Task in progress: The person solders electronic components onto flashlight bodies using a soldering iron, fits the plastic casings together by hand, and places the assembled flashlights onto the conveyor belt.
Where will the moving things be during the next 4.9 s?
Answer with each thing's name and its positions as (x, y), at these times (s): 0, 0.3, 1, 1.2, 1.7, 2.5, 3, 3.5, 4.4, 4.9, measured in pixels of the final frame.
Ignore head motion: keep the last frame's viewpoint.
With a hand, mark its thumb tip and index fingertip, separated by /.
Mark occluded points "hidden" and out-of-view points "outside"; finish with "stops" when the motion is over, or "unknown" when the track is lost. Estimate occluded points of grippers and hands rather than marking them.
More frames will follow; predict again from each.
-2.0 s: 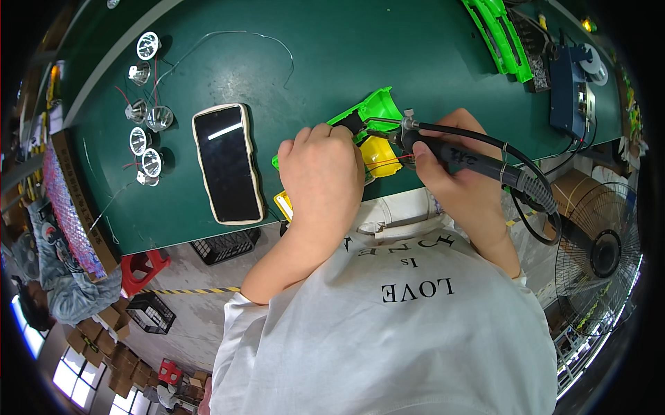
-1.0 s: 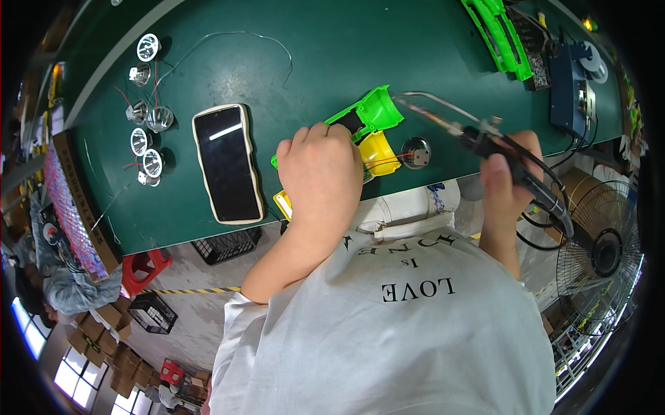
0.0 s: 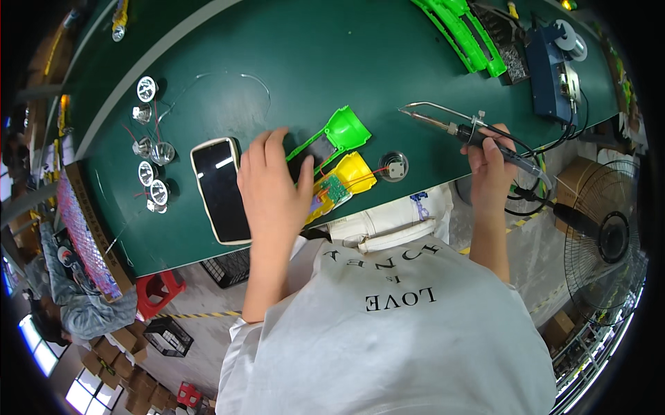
soldering iron: (484, 141) (481, 137) (472, 144) (473, 143) (468, 143) (475, 159) (491, 175) (488, 169) (485, 141) (487, 134)
green flashlight casing: (315, 151) (322, 160) (325, 198) (328, 195) (320, 192) outside outside stops
yellow flashlight body with reflector: (330, 192) (330, 192) (343, 199) (345, 193) (337, 189) outside outside stops
yellow flashlight body with reflector: (120, 13) (120, 13) (120, 13) (120, 13) (120, 13) (120, 13) (120, 13) outside (354, 148) (363, 134)
left hand: (302, 157)/(287, 135) (301, 176)/(297, 157) (322, 217)/(300, 189) (319, 217)/(300, 186) (323, 214)/(297, 181) outside outside/(121, 11) (137, 2)/(117, 22) (308, 159)/(326, 117) (373, 135)/(404, 105)
right hand: (483, 139)/(482, 132) (481, 133)/(478, 129) (465, 138)/(465, 135) (465, 138)/(466, 135) (459, 139)/(461, 136) (475, 157)/(475, 155) (491, 180)/(493, 168) (496, 172)/(495, 163) (485, 137)/(481, 131) (493, 136)/(489, 128)

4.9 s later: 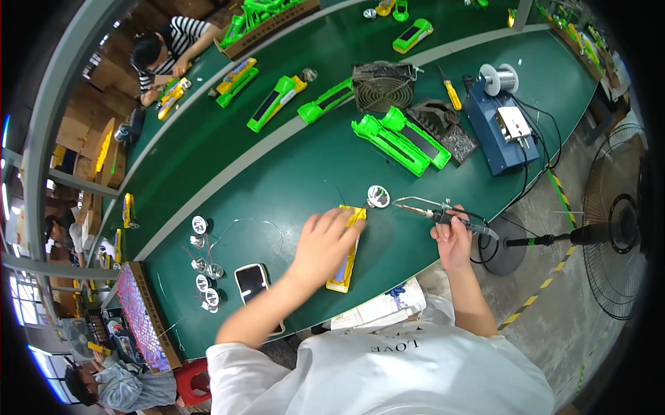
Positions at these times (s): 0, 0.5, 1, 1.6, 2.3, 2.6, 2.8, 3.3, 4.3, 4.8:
soldering iron: (449, 218) (455, 216) (461, 210) (460, 205) (463, 203) (459, 203) (460, 205) (421, 226) (387, 246) (386, 246)
yellow flashlight body with reflector: (345, 251) (355, 268) (353, 267) (353, 267) (375, 266) (347, 286) stops
green flashlight casing: (390, 146) (390, 146) (387, 145) (341, 242) (350, 252) (343, 254) stops
left hand: (354, 250)/(367, 224) (337, 287)/(350, 255) (414, 162)/(406, 151) (306, 251)/(315, 244) (382, 273)/(378, 257) (400, 264)/(395, 256) (382, 267)/(381, 264) (321, 284)/(318, 282) (321, 276)/(321, 277) (323, 278)/(321, 279)
right hand: (453, 218)/(449, 212) (462, 214)/(457, 211) (470, 209)/(465, 205) (472, 204)/(462, 198) (474, 204)/(465, 198) (471, 204)/(463, 199) (472, 206)/(463, 199) (421, 225)/(415, 216) (374, 252)/(374, 239) (375, 252)/(374, 241)

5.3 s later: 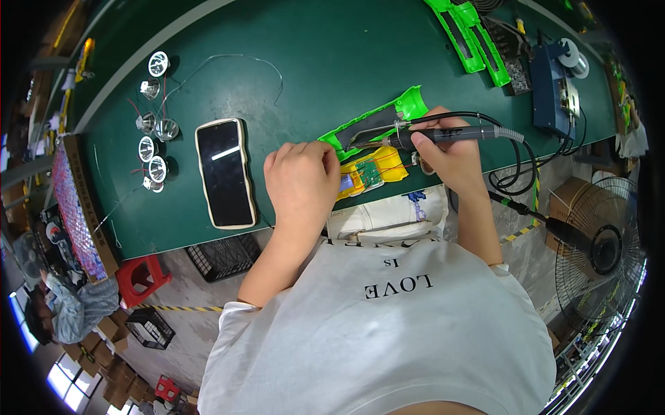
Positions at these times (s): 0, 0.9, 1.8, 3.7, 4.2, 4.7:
soldering iron: (429, 136) (480, 118) (486, 108) (469, 122) stops
left hand: (327, 153)/(325, 156) (325, 154)/(324, 156) (594, 282)/(599, 281) unknown
right hand: (413, 139)/(414, 123) (477, 117)/(474, 107) (497, 117)/(487, 105) (468, 121)/(468, 114) (469, 122)/(470, 114) (479, 123)/(479, 113)

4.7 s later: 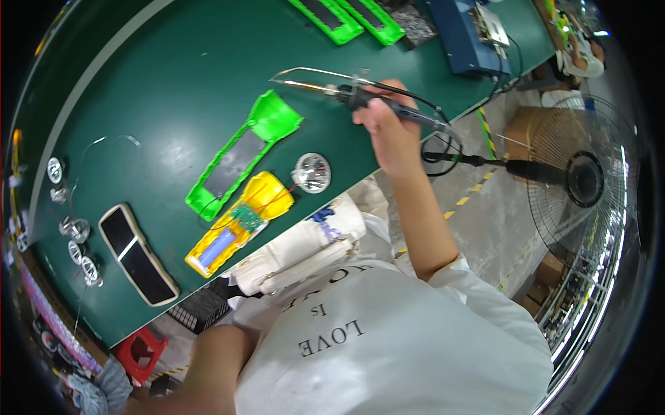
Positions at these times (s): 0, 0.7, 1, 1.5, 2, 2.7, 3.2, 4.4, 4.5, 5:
soldering iron: (372, 102) (322, 87) (298, 104) (367, 123) (341, 158) (332, 155) (329, 158) (384, 90) (382, 87) (379, 87)
green flashlight casing: (241, 158) (253, 157) (233, 175) (238, 173) (238, 173) (238, 173) (238, 173) (238, 173) (238, 173) (237, 182)
right hand: (378, 102)/(376, 90) (319, 88)/(315, 78) (296, 107)/(293, 95) (354, 138)/(361, 103) (300, 172)/(306, 156) (291, 170)/(299, 154) (289, 172)/(295, 153) (384, 86)/(378, 79) (381, 83)/(377, 76) (377, 83)/(373, 77)

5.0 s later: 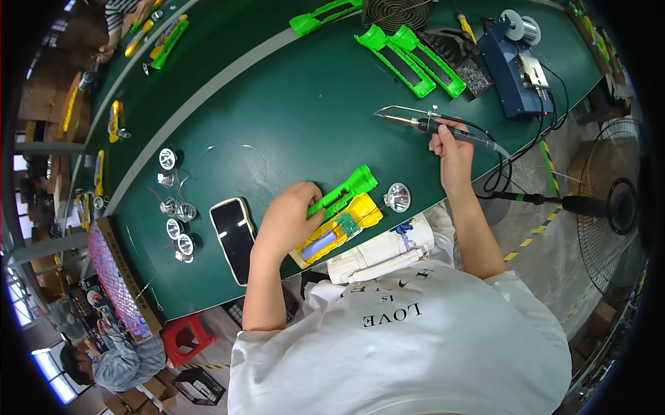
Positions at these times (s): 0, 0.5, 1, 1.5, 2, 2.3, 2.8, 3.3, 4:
soldering iron: (442, 129) (439, 125) (445, 137) (446, 150) (452, 144) (459, 144) (472, 152) (467, 147) (457, 137)
yellow flashlight body with reflector: (336, 230) (336, 230) (293, 156) (243, 22) (255, 21) stops
green flashlight casing: (332, 199) (341, 220) (285, 142) (239, 18) (248, 17) stops
yellow flashlight body with reflector: (114, 121) (114, 121) (114, 121) (114, 121) (114, 121) (114, 121) (118, 112) (149, 94) (303, 150)
left hand: (318, 211)/(313, 196) (342, 240)/(336, 208) (298, 161)/(279, 136) (238, 35)/(228, 18) (201, 50)/(183, 49) (144, 118)/(125, 124) (126, 118)/(113, 130) (141, 111)/(147, 117) (274, 168)/(291, 127)
right hand: (440, 125)/(437, 120) (432, 120)/(431, 115) (439, 135)/(437, 129) (437, 150)/(441, 143) (446, 147)/(448, 139) (458, 146)/(458, 138) (476, 152)/(477, 149) (469, 147)/(466, 141) (460, 138)/(456, 128)

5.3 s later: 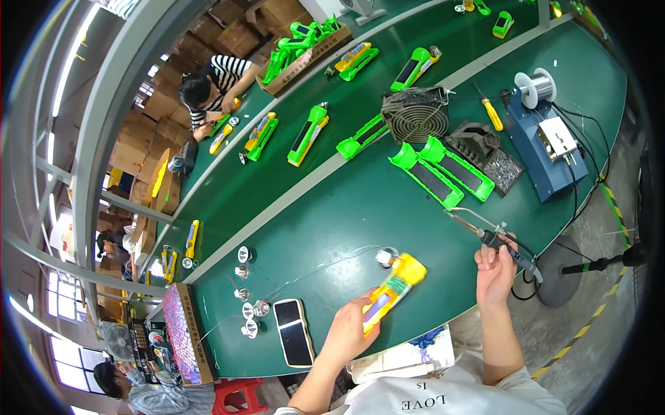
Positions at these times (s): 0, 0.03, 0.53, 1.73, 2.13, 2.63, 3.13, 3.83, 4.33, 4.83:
soldering iron: (501, 245) (501, 244) (507, 246) (506, 241) (509, 243) (519, 252) (517, 250) (517, 254) (513, 248) (519, 246)
yellow flashlight body with reflector: (390, 294) (396, 295) (400, 285) (400, 285) (400, 285) (400, 285) (400, 285) (400, 285) (405, 288) (403, 311)
green flashlight casing: (428, 177) (428, 177) (428, 177) (428, 177) (428, 177) (423, 177) (337, 260) (380, 265) (373, 279) (366, 299)
thin silver solder wire: (306, 275) (308, 276) (312, 274) (215, 293) (229, 287) (259, 273) stops
left hand: (376, 320)/(364, 300) (375, 322)/(366, 302) (381, 269)/(384, 252) (194, 293)/(192, 295) (272, 267)/(269, 264) (410, 173)/(403, 184) (330, 253)/(326, 251) (379, 262)/(377, 256) (403, 304)/(397, 273) (423, 311)/(422, 299)
right hand: (503, 245)/(499, 236) (506, 246)/(502, 237) (512, 248)/(508, 236) (509, 244)/(505, 231) (513, 246)/(509, 232) (524, 255)/(522, 242) (520, 252)/(517, 243) (518, 256)/(516, 240) (517, 252)/(511, 235) (524, 248)/(518, 232)

